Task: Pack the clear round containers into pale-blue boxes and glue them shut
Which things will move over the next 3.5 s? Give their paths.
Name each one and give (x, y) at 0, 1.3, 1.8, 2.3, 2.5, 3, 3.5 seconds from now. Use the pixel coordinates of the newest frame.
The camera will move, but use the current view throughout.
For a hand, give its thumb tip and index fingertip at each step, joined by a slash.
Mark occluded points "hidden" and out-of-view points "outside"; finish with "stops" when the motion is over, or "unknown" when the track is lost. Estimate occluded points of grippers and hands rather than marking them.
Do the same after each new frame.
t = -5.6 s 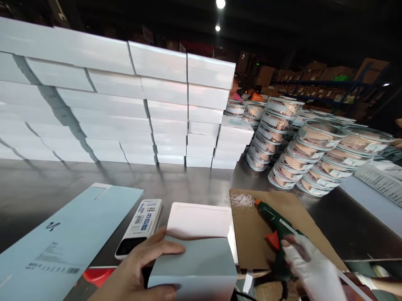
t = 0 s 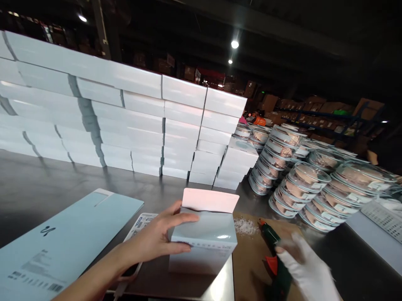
pale-blue cardboard box: (204, 237) (259, 209) (249, 139) (250, 142) stops
pale-blue cardboard box: (60, 242) (60, 242) (58, 245) (163, 240) (177, 274) (209, 282) (239, 237)
left hand: (187, 248)/(199, 221) (169, 213)/(175, 192) (50, 212)/(25, 231) (130, 224)/(134, 227) (158, 229)/(156, 227) outside/(198, 229) (198, 241)/(204, 203)
right hand: (264, 246)/(273, 217) (273, 226)/(282, 205) (254, 148)/(259, 136) (229, 247)/(236, 233) (236, 256)/(238, 240) (245, 273)/(230, 293) (251, 238)/(271, 208)

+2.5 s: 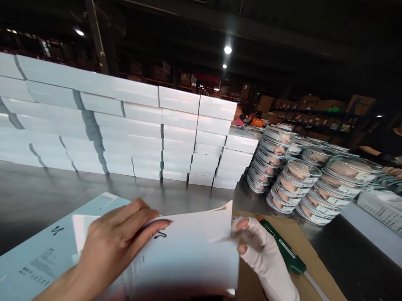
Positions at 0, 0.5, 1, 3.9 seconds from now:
pale-blue cardboard box: (176, 251) (205, 263) (229, 222) (191, 288)
left hand: (159, 222)/(157, 221) outside/(196, 222) (196, 233)/(201, 201) outside/(171, 274)
right hand: (230, 244)/(232, 230) (238, 256)/(226, 275) (244, 227)/(262, 199) unknown

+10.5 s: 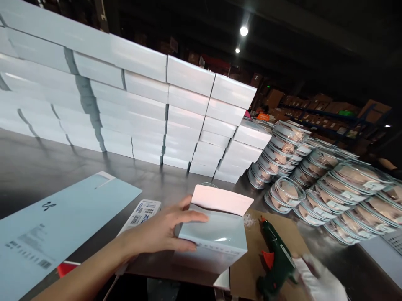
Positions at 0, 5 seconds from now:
pale-blue cardboard box: (215, 234) (262, 123)
pale-blue cardboard box: (57, 224) (193, 263)
left hand: (195, 249)/(208, 222) (185, 289)/(198, 251)

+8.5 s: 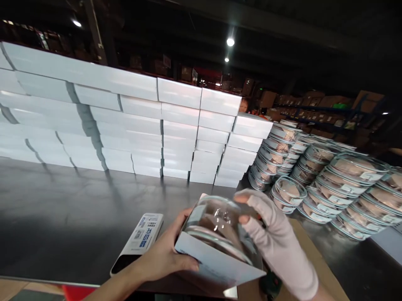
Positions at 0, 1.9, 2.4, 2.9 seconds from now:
green hot glue gun: (271, 285) (238, 248) (297, 258) (271, 259)
pale-blue cardboard box: (217, 255) (214, 238) (213, 240) (208, 235)
left hand: (199, 264)/(199, 213) (211, 247)/(217, 223) (199, 245)/(206, 220) (191, 248)/(201, 220)
right hand: (250, 212)/(248, 205) (223, 268)/(226, 269) (287, 266)/(271, 264) (264, 247)/(274, 214)

